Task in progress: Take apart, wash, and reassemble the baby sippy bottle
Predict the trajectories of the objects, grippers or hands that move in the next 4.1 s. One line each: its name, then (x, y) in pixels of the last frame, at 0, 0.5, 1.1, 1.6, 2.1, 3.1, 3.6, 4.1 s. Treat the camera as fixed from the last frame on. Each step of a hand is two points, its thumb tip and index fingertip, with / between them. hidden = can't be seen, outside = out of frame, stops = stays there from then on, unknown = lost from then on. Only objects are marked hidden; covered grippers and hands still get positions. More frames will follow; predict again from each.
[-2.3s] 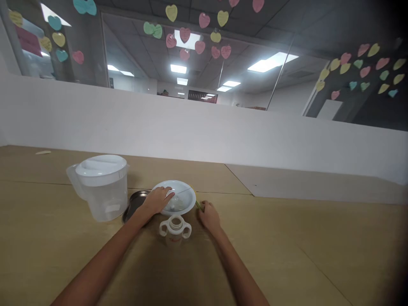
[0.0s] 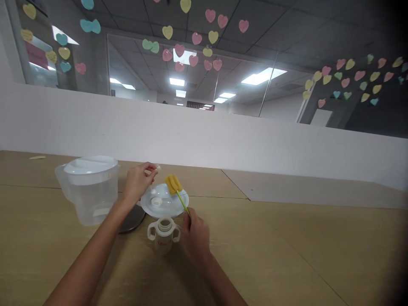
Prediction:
bottle straw with disc and white weight: (154, 171) (123, 220) (123, 216) stops
clear dome bottle cap: (167, 202) (167, 202) (167, 202) (167, 197) (166, 170) hidden hidden (134, 202)
left hand: (157, 170)/(156, 170) (136, 204)/(135, 204) (147, 194)/(148, 194) (166, 202)/(170, 193) (162, 163)/(165, 164) (136, 193)/(137, 187) (146, 192)/(150, 190) (169, 186)/(169, 185)
right hand: (187, 214)/(183, 216) (187, 212)/(185, 215) (187, 212)/(185, 216) (189, 210)/(186, 215) (184, 215)/(181, 215) (189, 211)/(186, 208) stops

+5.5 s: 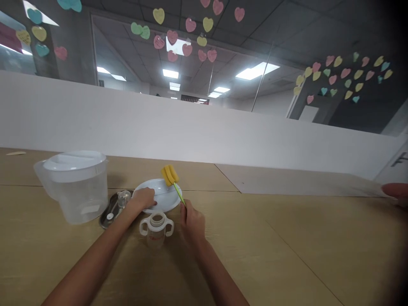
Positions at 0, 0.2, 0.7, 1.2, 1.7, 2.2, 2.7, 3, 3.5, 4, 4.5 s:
yellow sponge brush with green handle: (177, 189) (176, 188) (174, 190) (171, 191) (176, 188) (174, 188) (174, 188) (175, 189) (176, 188) (181, 183) (158, 176)
clear baby bottle with white handles: (156, 229) (156, 229) (156, 229) (156, 229) (156, 229) (156, 229) (156, 229) (156, 229) (158, 229) (146, 175) (141, 168)
white screw collar ring: (154, 203) (154, 199) (157, 167) (146, 171) (137, 176) (119, 208) (118, 212) stops
left hand: (155, 204)/(152, 201) (153, 199)/(153, 199) (157, 161)/(160, 163) (155, 177)/(164, 157) (139, 182)/(142, 168) (121, 209)/(121, 201) unknown
right hand: (182, 205)/(181, 208) (182, 204)/(180, 207) (179, 208)/(176, 208) (179, 207)/(176, 209) (183, 204)/(181, 206) (183, 202)/(182, 206) (183, 202)/(182, 206) (183, 202)/(182, 207) (183, 203)/(182, 207) (183, 204)/(182, 199) (174, 184)/(172, 189)

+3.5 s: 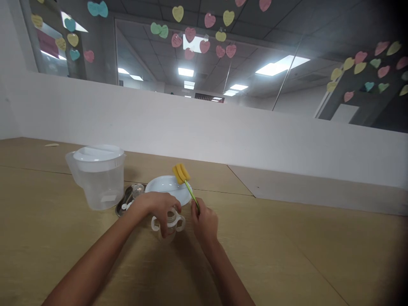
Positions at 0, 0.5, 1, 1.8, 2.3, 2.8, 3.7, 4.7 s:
yellow sponge brush with green handle: (188, 186) hidden (164, 169) (211, 161) (203, 174) (193, 196) (195, 213) (195, 213)
clear baby bottle with white handles: (168, 224) (159, 171) (154, 165) (160, 171) (163, 171) (179, 222) (175, 223) (175, 223)
left hand: (166, 235)/(181, 213) (164, 179)/(168, 164) (158, 166)/(165, 155) (159, 172)/(169, 165) (170, 172)/(165, 157) (187, 228)/(195, 207) (142, 185)/(137, 189) (140, 191)/(141, 191)
right hand: (194, 202)/(192, 206) (195, 203)/(193, 198) (186, 183)/(184, 187) (228, 154)/(223, 149) (215, 171)/(210, 176) (203, 213)/(202, 212) (193, 183)/(191, 183) (174, 177)/(175, 175)

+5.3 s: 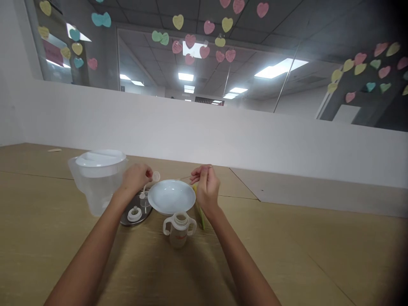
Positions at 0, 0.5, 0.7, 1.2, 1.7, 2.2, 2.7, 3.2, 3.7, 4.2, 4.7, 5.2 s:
thin wire straw brush: (187, 178) (188, 181) (187, 180) (186, 178) (188, 175) (188, 177) (186, 177) (192, 173) (185, 192) (172, 197) stops
bottle straw with disc and white weight: (149, 183) (168, 182) (169, 181) (169, 178) (175, 177) (178, 178) (176, 178) (171, 183) (171, 199) (174, 195) (184, 183) (189, 187)
left hand: (150, 179)/(151, 178) (169, 178)/(173, 179) (170, 177)/(172, 179) (171, 176)/(172, 176) (178, 177)/(179, 179) (183, 178)/(182, 181) (181, 180)/(181, 180) (174, 181)/(174, 181) (168, 198)/(172, 199) (174, 194)/(178, 196) (185, 186)/(190, 189) (189, 192)/(194, 196)
right hand: (204, 167)/(195, 174) (201, 176)/(191, 179) (203, 176)/(193, 179) (202, 176)/(192, 180) (195, 173)/(184, 180) (190, 171)/(182, 178) (194, 169)/(186, 179) (236, 163)/(218, 172) (194, 179)/(190, 186) (197, 189)/(200, 193) (183, 184)/(184, 179) (190, 189)/(187, 192)

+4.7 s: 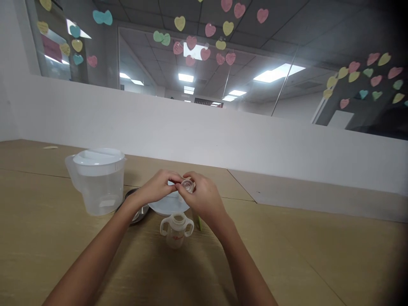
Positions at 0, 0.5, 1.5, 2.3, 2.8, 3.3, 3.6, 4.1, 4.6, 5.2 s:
bottle straw with disc and white weight: (182, 184) (188, 187) (179, 219) (179, 219) (179, 219) hidden hidden hidden hidden hidden
clear silicone nipple: hidden hidden hidden (182, 178) (185, 177) (181, 209) (180, 210) (177, 212) hidden hidden
white screw collar ring: hidden hidden hidden (188, 179) (190, 184) (179, 217) (179, 218) (177, 219) (178, 220) (173, 217)
right hand: (182, 184)/(182, 179) (189, 189)/(186, 193) (175, 208)/(177, 195) (176, 184)/(179, 172) (180, 188)/(183, 182) (182, 223)/(174, 213) (182, 214)/(173, 211) (167, 201)/(182, 202) (170, 206)/(173, 197) (175, 222)/(173, 209)

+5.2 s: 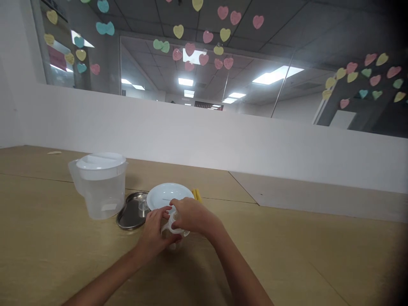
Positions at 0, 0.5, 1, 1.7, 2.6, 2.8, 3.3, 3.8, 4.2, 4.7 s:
clear dome bottle cap: (143, 205) (141, 203) (140, 202) (175, 212) (176, 214) (176, 215) (175, 217) (174, 218) stops
left hand: (178, 235)/(171, 209) (153, 207)/(152, 193) (140, 202)/(140, 197) (178, 236)/(173, 207) (178, 233)/(177, 213) (178, 233)/(177, 214) (178, 236)/(176, 217) (178, 233)/(177, 220) (179, 231)/(177, 223) (178, 232)/(175, 226)
right hand: (176, 226)/(174, 212) (170, 225)/(173, 206) (173, 220)/(176, 204) (179, 223)/(175, 204) (181, 230)/(175, 209) (181, 229)/(176, 209) (174, 234)/(165, 209) (176, 222)/(171, 212) stops

